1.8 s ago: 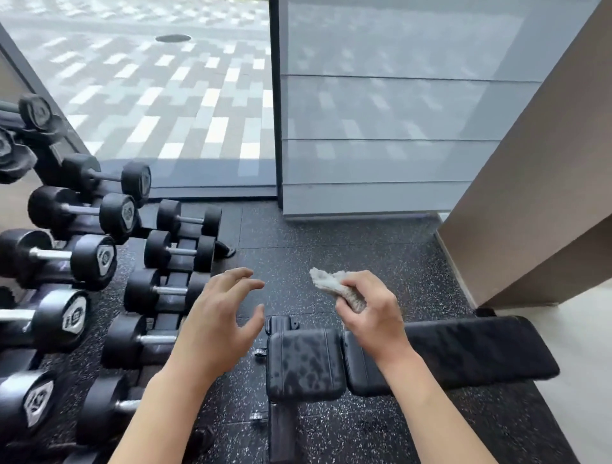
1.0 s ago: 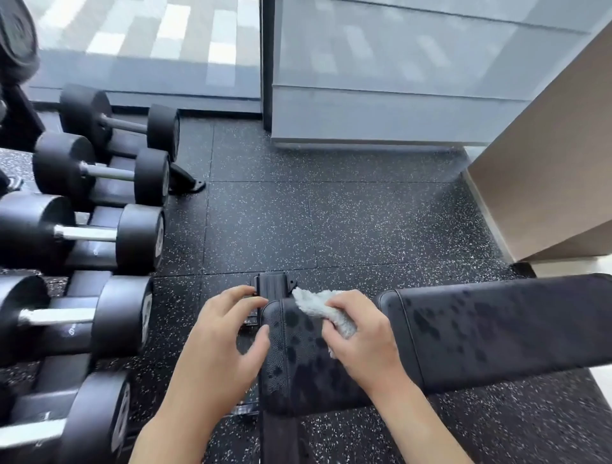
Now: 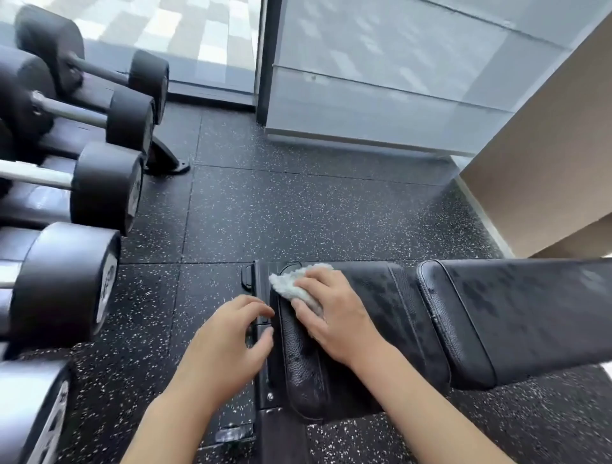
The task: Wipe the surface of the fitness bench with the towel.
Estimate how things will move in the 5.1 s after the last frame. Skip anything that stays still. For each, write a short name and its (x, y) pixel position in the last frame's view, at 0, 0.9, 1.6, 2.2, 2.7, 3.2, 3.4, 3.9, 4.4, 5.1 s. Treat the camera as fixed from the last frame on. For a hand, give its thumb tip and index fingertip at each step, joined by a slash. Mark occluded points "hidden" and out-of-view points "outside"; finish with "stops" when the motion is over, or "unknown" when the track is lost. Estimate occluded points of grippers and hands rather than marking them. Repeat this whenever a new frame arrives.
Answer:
small light gray towel: (298, 286) (299, 318) (287, 324) (295, 283) (330, 338) (324, 312) (332, 367) (327, 304) (367, 279) (353, 268)
left hand: (272, 331)/(276, 317) (264, 318)/(270, 308) (255, 321)/(262, 288) (272, 319)/(284, 298) (296, 329)/(302, 310) (294, 329)/(299, 315) (298, 328)/(301, 313) (295, 312)/(304, 304) (326, 332)/(330, 328) (304, 330)/(307, 323)
right hand: (297, 300)/(296, 288) (300, 329)/(294, 313) (288, 337)/(281, 326) (301, 285)/(294, 274) (333, 352)/(324, 336) (325, 323)/(317, 308) (337, 380)/(326, 363) (333, 315)/(325, 300) (373, 282)/(366, 271) (360, 273)/(351, 263)

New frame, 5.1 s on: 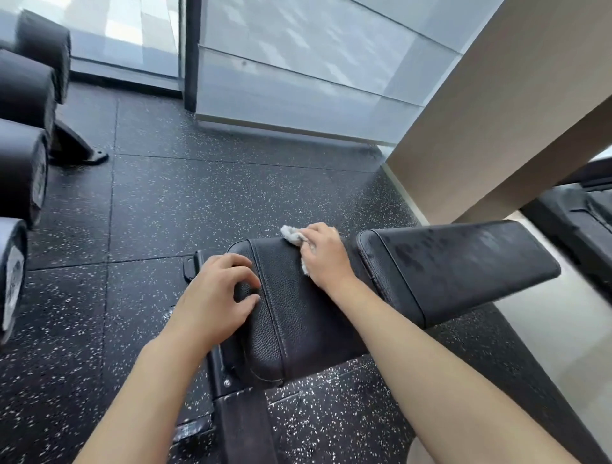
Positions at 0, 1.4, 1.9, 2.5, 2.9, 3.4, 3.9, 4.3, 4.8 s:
small light gray towel: (299, 240) (340, 273) (305, 285) (317, 317) (314, 256) (330, 279) (358, 316) (342, 241) (359, 281)
left hand: (258, 300)/(260, 292) (267, 295)/(273, 295) (264, 297)/(274, 297) (273, 290)/(282, 289) (280, 298)/(290, 298) (285, 306)/(292, 307) (313, 311)/(321, 308) (339, 339)/(332, 319) (333, 339)/(334, 308)
right hand: (307, 243)/(297, 235) (341, 263)/(335, 251) (291, 315)/(294, 308) (313, 336)/(315, 328) (310, 265)/(310, 252) (331, 297)/(325, 278) (359, 339)/(349, 317) (342, 249)/(335, 235) (363, 296)/(352, 278)

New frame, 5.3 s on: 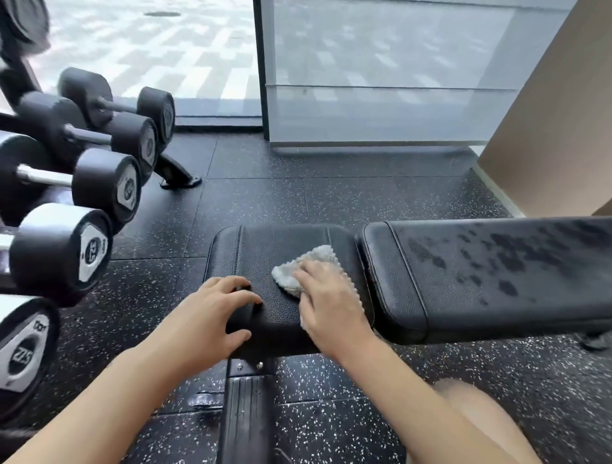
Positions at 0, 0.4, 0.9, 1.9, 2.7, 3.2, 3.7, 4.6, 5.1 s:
small light gray towel: (311, 273) (300, 244) (304, 274) (229, 247) (198, 291) (252, 238) (332, 262) (376, 264) (383, 285)
left hand: (253, 330)/(266, 296) (247, 325)/(255, 284) (231, 317)/(233, 272) (211, 305)/(214, 265) (187, 274)/(192, 252) (208, 272)/(215, 253) (272, 291)/(280, 269) (331, 289)/(339, 271) (350, 297)/(353, 283)
right hand: (307, 296)/(299, 276) (294, 255)/(292, 236) (306, 291)/(296, 270) (228, 264)/(219, 248) (203, 322)/(194, 312) (257, 252)/(247, 241) (336, 275)/(323, 259) (376, 280)/(365, 261) (384, 308)/(370, 277)

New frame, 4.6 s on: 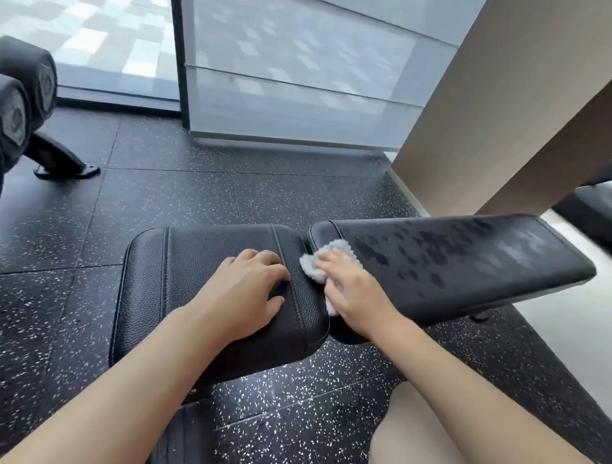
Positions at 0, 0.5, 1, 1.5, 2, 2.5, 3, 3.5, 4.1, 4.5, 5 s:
small light gray towel: (328, 265) (338, 286) (313, 229) (382, 259) (360, 241) (351, 222) (404, 252) (378, 269) (373, 261) (353, 241) (342, 226)
left hand: (286, 295)/(292, 275) (306, 303)/(308, 287) (305, 302)/(307, 289) (331, 309)/(340, 291) (347, 277)/(338, 257) (351, 281)/(340, 259) (342, 286)/(342, 273) (345, 285)/(340, 272) (347, 285)/(343, 272) (343, 282)/(342, 271) (336, 277)/(337, 278)
right hand: (329, 282)/(316, 262) (340, 310)/(324, 280) (313, 246)/(306, 244) (387, 275)/(377, 254) (363, 257)/(348, 244) (357, 225)/(345, 222) (408, 266)/(394, 247) (385, 287)/(367, 265) (383, 277)/(363, 258) (360, 257)/(345, 239) (346, 235)/(332, 219)

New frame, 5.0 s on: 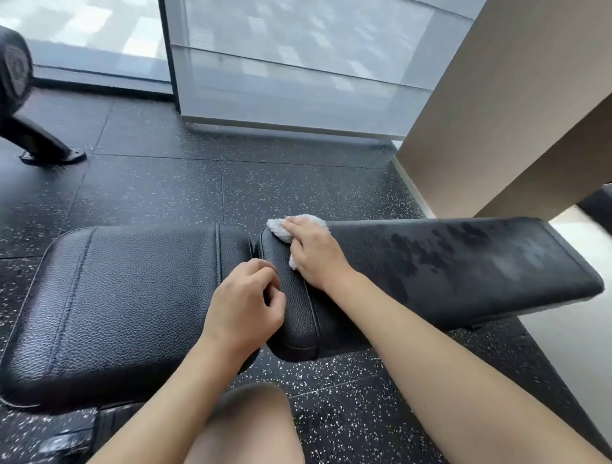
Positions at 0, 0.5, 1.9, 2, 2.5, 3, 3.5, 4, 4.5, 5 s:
small light gray towel: (295, 231) (276, 235) (380, 257) (374, 289) (392, 228) (401, 249) (377, 298) (387, 273) (434, 244) (444, 245)
left hand: (273, 291)/(274, 292) (265, 290)/(268, 293) (334, 302)/(342, 302) (333, 304)/(342, 303) (336, 302)/(341, 301) (334, 302)/(339, 301) (332, 302)/(339, 302) (338, 300)/(342, 302) (376, 305)/(381, 296) (384, 303)/(389, 295)
right hand: (298, 241)/(286, 222) (281, 250)/(268, 234) (382, 270)/(370, 249) (377, 309)/(362, 282) (393, 234)/(384, 219) (406, 259)/(393, 240) (384, 322)/(365, 297) (392, 286)/(377, 263) (436, 252)/(426, 235) (450, 257)/(435, 240)

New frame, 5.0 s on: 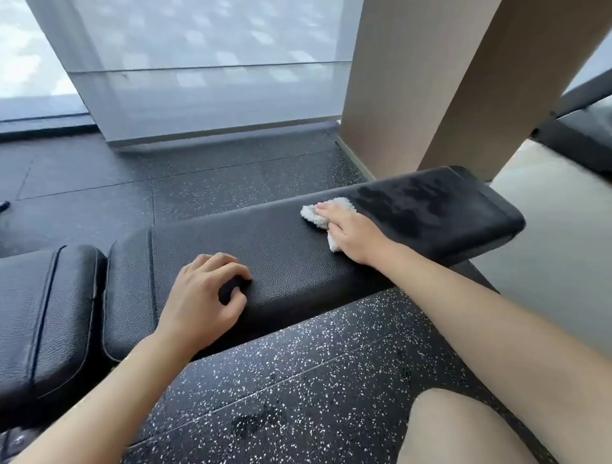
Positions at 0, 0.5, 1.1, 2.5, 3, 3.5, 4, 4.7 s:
small light gray towel: (328, 214) (308, 245) (283, 252) (341, 229) (322, 262) (347, 243) (374, 190) (390, 193)
left hand: (238, 291)/(248, 281) (232, 285)/(230, 264) (228, 281)/(225, 265) (297, 245)/(297, 232) (295, 244)/(301, 233) (309, 244)/(318, 232) (333, 246)/(337, 231) (368, 248)/(369, 239)
right hand: (334, 226)/(319, 212) (320, 255)/(298, 239) (291, 266)/(268, 250) (352, 238)/(331, 222) (331, 277)/(307, 258) (355, 255)/(335, 236) (379, 194)/(366, 182) (397, 199)/(383, 187)

